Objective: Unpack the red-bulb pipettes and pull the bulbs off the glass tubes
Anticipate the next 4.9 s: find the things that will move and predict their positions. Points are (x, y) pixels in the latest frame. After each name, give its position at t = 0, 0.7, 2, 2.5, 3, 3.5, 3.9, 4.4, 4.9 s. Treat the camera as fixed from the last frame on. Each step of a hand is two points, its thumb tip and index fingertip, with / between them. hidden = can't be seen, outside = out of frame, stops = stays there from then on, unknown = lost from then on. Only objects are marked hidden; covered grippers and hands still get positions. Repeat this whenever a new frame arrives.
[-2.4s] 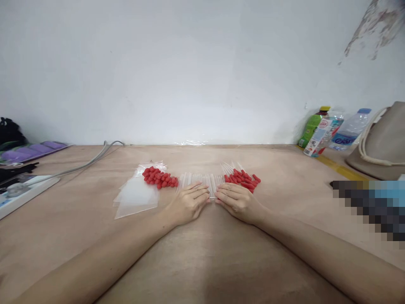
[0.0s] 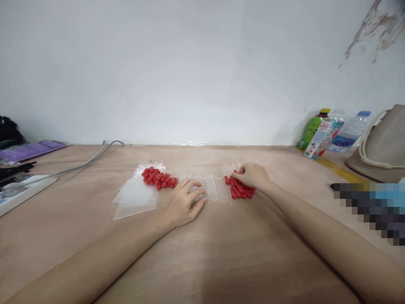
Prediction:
red rubber bulb: (241, 172) (222, 196) (219, 205) (252, 172) (258, 169) (258, 174) (256, 178) stops
clear glass tube: (238, 166) (210, 196) (212, 204) (183, 182) (189, 185) hidden hidden hidden hidden
red rubber bulb: hidden hidden hidden hidden hidden (245, 176) (245, 176) (245, 174) (224, 188)
clear glass tube: hidden hidden hidden hidden hidden hidden (240, 166) (240, 167) (211, 184)
left hand: (204, 198)/(206, 194) (205, 198)/(211, 191) (205, 205)/(208, 205) (180, 185)/(186, 178) (184, 184)/(189, 183) (192, 191)/(193, 186) (190, 189)/(193, 186) (190, 189)/(193, 186) (197, 194)/(204, 181)
right hand: (233, 173)/(241, 180) (230, 198)/(230, 197) (222, 206)/(217, 203) (249, 174)/(247, 168) (261, 171)/(261, 168) (255, 171)/(254, 174) (253, 166)/(253, 170) (242, 171)/(249, 178) (226, 187)/(228, 189)

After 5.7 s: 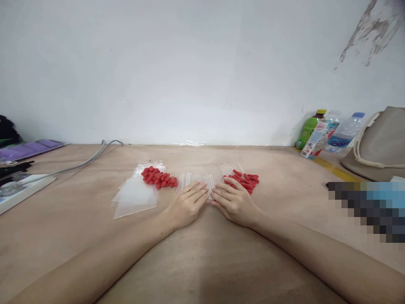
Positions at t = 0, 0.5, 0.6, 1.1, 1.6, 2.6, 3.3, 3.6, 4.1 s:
red rubber bulb: (215, 201) (214, 203) (215, 203) (240, 173) (258, 170) (251, 172) stops
clear glass tube: (209, 200) (209, 202) (209, 202) (195, 181) (183, 181) hidden hidden hidden hidden
red rubber bulb: hidden hidden hidden hidden hidden hidden (241, 172) (242, 168) (218, 197)
clear glass tube: hidden hidden hidden hidden hidden hidden hidden (236, 154) (211, 196)
left hand: (205, 199)/(209, 196) (205, 202)/(208, 202) (204, 202)/(208, 202) (186, 186)/(189, 183) (179, 178)/(185, 176) (192, 190)/(194, 184) (192, 190)/(195, 185) (192, 189)/(195, 181) (207, 198)/(210, 194)
right hand: (213, 200)/(210, 197) (215, 205)/(211, 200) (217, 205)/(212, 200) (240, 179)/(236, 173) (260, 166)/(260, 167) (253, 166)/(249, 171) (239, 171)/(244, 171) (236, 158)/(240, 166) (218, 198)/(218, 196)

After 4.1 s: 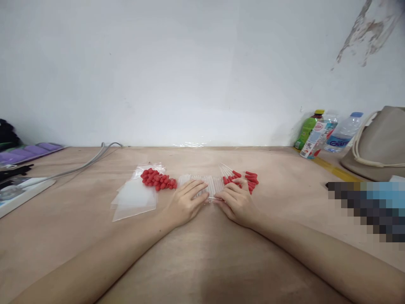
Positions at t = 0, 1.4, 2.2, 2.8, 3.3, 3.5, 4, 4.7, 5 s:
red rubber bulb: (218, 198) (217, 203) (252, 164) (253, 166) (256, 171) hidden hidden hidden hidden
clear glass tube: (211, 198) (211, 203) (195, 183) (193, 187) hidden hidden hidden hidden hidden
red rubber bulb: hidden hidden (237, 173) (237, 173) (237, 173) (237, 173) (236, 174) (223, 194) (217, 197)
clear glass tube: hidden hidden hidden hidden hidden (229, 168) (228, 168) (213, 194) (213, 196)
left hand: (206, 200)/(210, 195) (205, 205)/(210, 203) (187, 189)/(192, 184) (190, 186)/(197, 184) (197, 196)/(202, 187) (198, 195)/(201, 188) (198, 196)/(201, 187) (205, 196)/(210, 186) (208, 198)/(213, 193)
right hand: (217, 199)/(217, 197) (218, 201)/(218, 200) (251, 166)/(249, 160) (256, 166)/(257, 164) (254, 170)/(255, 172) (255, 165)/(255, 168) (234, 171)/(237, 173) (224, 194)/(221, 191) (219, 197)/(215, 194)

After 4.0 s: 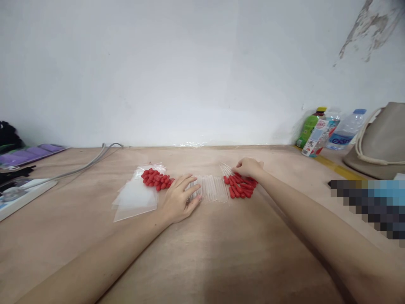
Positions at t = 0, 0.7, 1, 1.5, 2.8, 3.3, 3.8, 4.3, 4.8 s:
red rubber bulb: (237, 173) (224, 194) (218, 197) (218, 201) (220, 206) (220, 207) (255, 160) (251, 173) (250, 173)
clear glass tube: (229, 167) (213, 193) (213, 196) (213, 200) (213, 204) (213, 206) (199, 182) (200, 188) hidden
left hand: (198, 196)/(201, 187) (205, 195)/(211, 186) (209, 198)/(214, 193) (209, 202)/(214, 200) (207, 207)/(211, 208) (207, 208)/(212, 209) (188, 186)/(193, 183) (196, 187)/(202, 187) (208, 202)/(208, 194)
right hand: (234, 170)/(238, 173) (225, 193)/(221, 191) (220, 197)/(215, 194) (219, 202)/(215, 200) (222, 207)/(216, 205) (223, 210)/(217, 206) (255, 163)/(252, 159) (252, 175)/(252, 174) (249, 176)/(251, 181)

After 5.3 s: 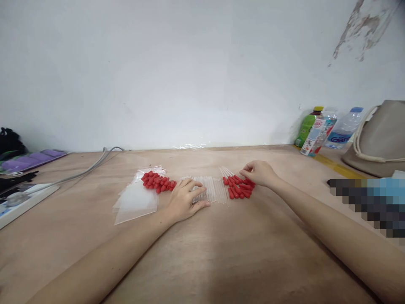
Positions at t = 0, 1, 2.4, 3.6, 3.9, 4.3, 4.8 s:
red rubber bulb: (241, 177) (226, 198) (222, 211) (248, 164) (249, 164) (251, 166) (253, 171)
clear glass tube: hidden (214, 196) (215, 211) (195, 184) (202, 190) hidden hidden
left hand: (209, 203)/(207, 191) (205, 198)/(210, 188) (209, 215)/(214, 213) (193, 183)/(200, 178) (200, 189)/(204, 191) (207, 200)/(208, 192) (201, 197)/(204, 194)
right hand: (242, 172)/(243, 176) (225, 198)/(222, 196) (224, 214)/(216, 209) (245, 166)/(246, 164) (251, 167)/(249, 165) (253, 168)/(255, 168) (251, 171)/(253, 173)

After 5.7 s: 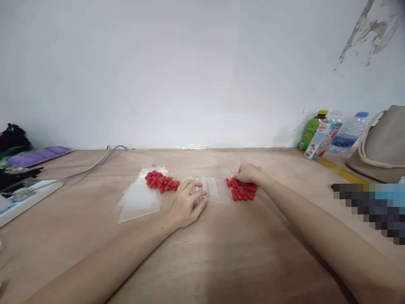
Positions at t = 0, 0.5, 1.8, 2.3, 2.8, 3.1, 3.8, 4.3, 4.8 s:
red rubber bulb: (238, 180) (231, 169) (222, 203) (224, 206) (225, 208) (243, 185) (254, 164) (257, 168) (255, 168)
clear glass tube: (232, 173) (218, 164) (216, 202) (217, 205) (217, 207) (203, 192) (224, 187) hidden hidden
left hand: (206, 198)/(208, 196) (205, 197)/(207, 184) (215, 203)/(217, 199) (212, 208)/(217, 206) (210, 209)/(216, 207) (195, 194)/(199, 191) (224, 190)/(226, 192) (220, 207)/(221, 198) (209, 203)/(212, 197)
right hand: (238, 178)/(241, 181) (227, 170)/(228, 168) (223, 202)/(219, 200) (226, 208)/(219, 205) (231, 210)/(222, 206) (245, 185)/(240, 181) (255, 166)/(255, 165) (253, 170)/(253, 171) (254, 163)/(251, 170)

